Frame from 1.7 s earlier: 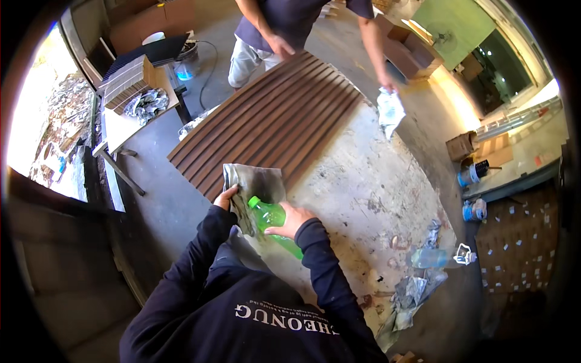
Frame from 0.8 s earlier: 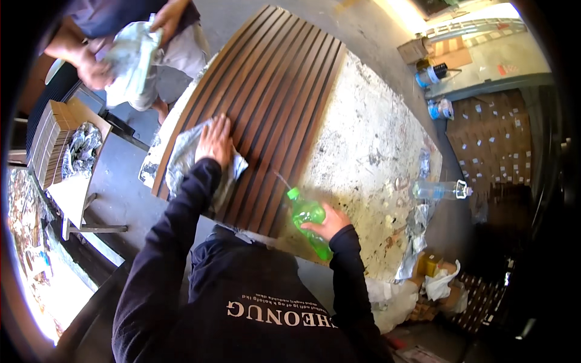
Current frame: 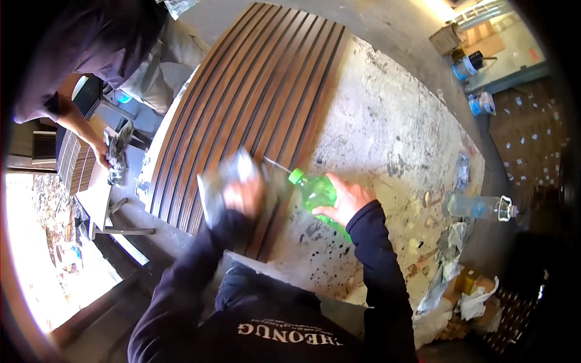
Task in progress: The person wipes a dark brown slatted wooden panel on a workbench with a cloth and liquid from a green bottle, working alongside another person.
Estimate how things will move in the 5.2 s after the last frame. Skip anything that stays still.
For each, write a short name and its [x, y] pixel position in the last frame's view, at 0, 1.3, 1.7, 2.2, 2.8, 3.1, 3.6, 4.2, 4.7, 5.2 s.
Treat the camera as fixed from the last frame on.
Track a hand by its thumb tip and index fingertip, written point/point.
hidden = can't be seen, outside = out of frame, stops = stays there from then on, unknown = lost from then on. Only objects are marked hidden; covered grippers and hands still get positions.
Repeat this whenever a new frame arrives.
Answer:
grey wiping cloth: [231, 186] [221, 114] [289, 88] [193, 109] [200, 222] [202, 191] [229, 129] [288, 18] [290, 62] [245, 132]
green plastic bottle: [322, 200] [309, 90] [361, 73] [308, 173] [296, 218] [286, 182] [311, 131] [400, 129] [411, 139] [411, 139]
left hand: [250, 170]/[238, 164] [230, 122]/[232, 120] [301, 92]/[304, 86] [202, 127]/[202, 122] [205, 231]/[208, 231] [208, 194]/[209, 194] [239, 137]/[238, 139] [314, 17]/[311, 13] [313, 68]/[312, 63] [270, 125]/[265, 117]
right hand: [316, 213]/[332, 174] [304, 114]/[317, 92] [357, 93]/[370, 75] [319, 208]/[319, 171] [308, 245]/[314, 206] [294, 205]/[306, 168] [316, 159]/[327, 127] [391, 144]/[419, 152] [286, 141]/[312, 129] [284, 138]/[292, 118]

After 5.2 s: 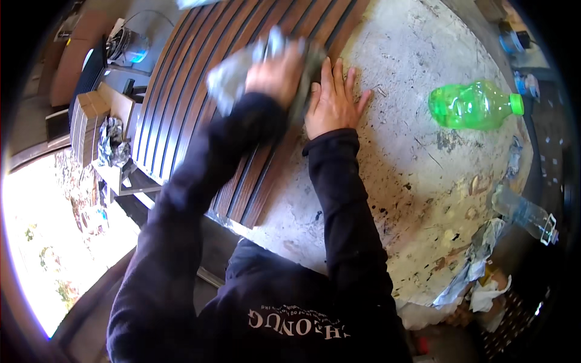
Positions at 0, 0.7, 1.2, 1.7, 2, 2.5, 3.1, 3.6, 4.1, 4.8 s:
grey wiping cloth: [265, 77] [263, 132] [283, 60] outside [355, 2] outside [241, 139] [232, 160] [230, 143] [227, 117]
left hand: [298, 69]/[292, 58] [285, 123]/[292, 109] [312, 50]/[306, 43] outside [378, 2]/outside outside [254, 127]/[254, 124] [241, 148]/[246, 137] [243, 130]/[247, 120] [244, 105]/[245, 95]
right hand: [316, 87]/[327, 61] [339, 65]/[347, 46] [336, 67]/[355, 34] [324, 81]/[349, 49] [327, 83]/[360, 58] [325, 80]/[356, 54] [325, 72]/[354, 41] [332, 65]/[362, 41] [338, 66]/[369, 41] [310, 96]/[338, 70]

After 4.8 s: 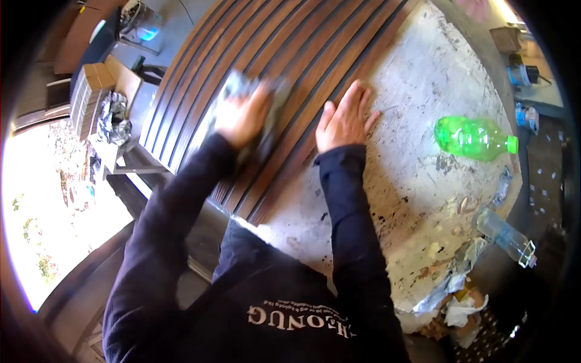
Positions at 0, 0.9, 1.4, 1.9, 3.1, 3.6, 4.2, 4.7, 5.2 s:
grey wiping cloth: [245, 111] [213, 183] [225, 132] [183, 124] [166, 123] [160, 137] [163, 139] [157, 157] [170, 126]
left hand: [264, 101]/[266, 92] [223, 174]/[224, 166] [245, 126]/[248, 113] [196, 110]/[197, 109] [172, 116]/[172, 113] [167, 127]/[166, 122] [169, 129]/[174, 119] [166, 152]/[169, 147] [181, 120]/[186, 113]
right hand: [329, 104]/[359, 84] [333, 120]/[365, 99] [343, 124]/[372, 106] [336, 119]/[372, 123] unknown

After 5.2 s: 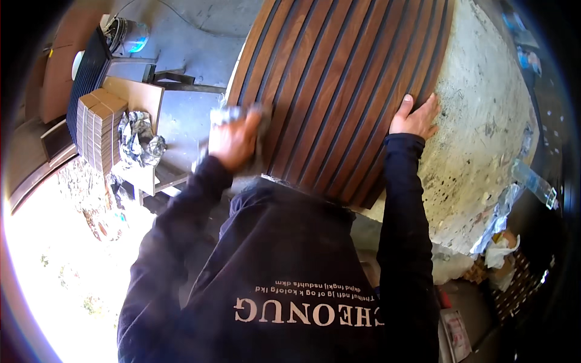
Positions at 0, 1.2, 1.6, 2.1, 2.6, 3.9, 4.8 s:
grey wiping cloth: [236, 136] outside [265, 88] [248, 120] [282, 46] [302, 5] [293, 165]
left hand: [248, 127]/[251, 118] outside [275, 80]/[278, 58] [255, 110]/[257, 104] [300, 38]/[300, 21] outside [304, 156]/[309, 143]
right hand: [408, 95]/[435, 95] [399, 94]/[428, 93] [404, 99]/[433, 99] [396, 95]/[427, 94] [398, 96]/[427, 93] [396, 87]/[429, 84] [395, 83]/[431, 80]

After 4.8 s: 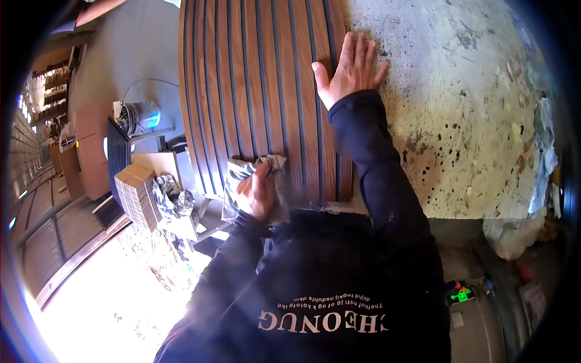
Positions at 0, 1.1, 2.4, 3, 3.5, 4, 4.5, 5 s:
grey wiping cloth: [256, 185] [249, 44] [292, 141] [321, 189] [312, 187] [311, 178] [247, 169] [216, 182]
left hand: [266, 173]/[264, 160] [255, 20]/[248, 17] [311, 114]/[308, 112] [335, 175]/[333, 170] [266, 160]/[255, 153] [307, 168]/[297, 160] [244, 164]/[231, 158] [202, 177]/[201, 181]
right hand: [319, 61]/[353, 31] [316, 79]/[341, 45] [335, 66]/[356, 34] [317, 73]/[315, 36] [317, 68]/[315, 39] [322, 68]/[318, 39] [317, 66]/[314, 40] [325, 96]/[320, 64]

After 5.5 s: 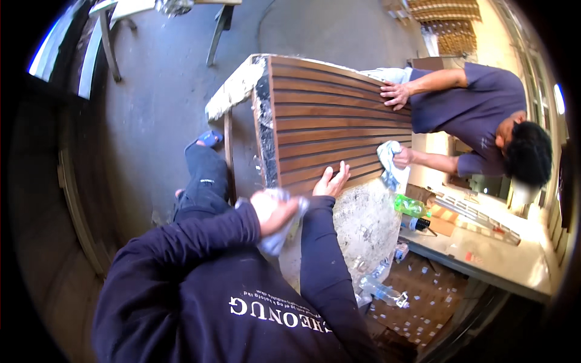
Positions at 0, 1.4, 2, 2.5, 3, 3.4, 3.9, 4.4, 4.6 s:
grey wiping cloth: [275, 216] [329, 86] [318, 86] [328, 82] [335, 87] [356, 92] [353, 88] [341, 87] [358, 79]
left hand: [291, 212]/[291, 206] [340, 88]/[343, 82] [327, 89]/[332, 91] [340, 89]/[343, 87] [346, 91]/[346, 89] [371, 95]/[371, 91] [367, 93]/[368, 90] [347, 92]/[350, 93] [373, 80]/[369, 75]
right hand: [329, 168]/[343, 162] [331, 137]/[347, 142] [332, 141]/[350, 145] [332, 135]/[348, 139] stops

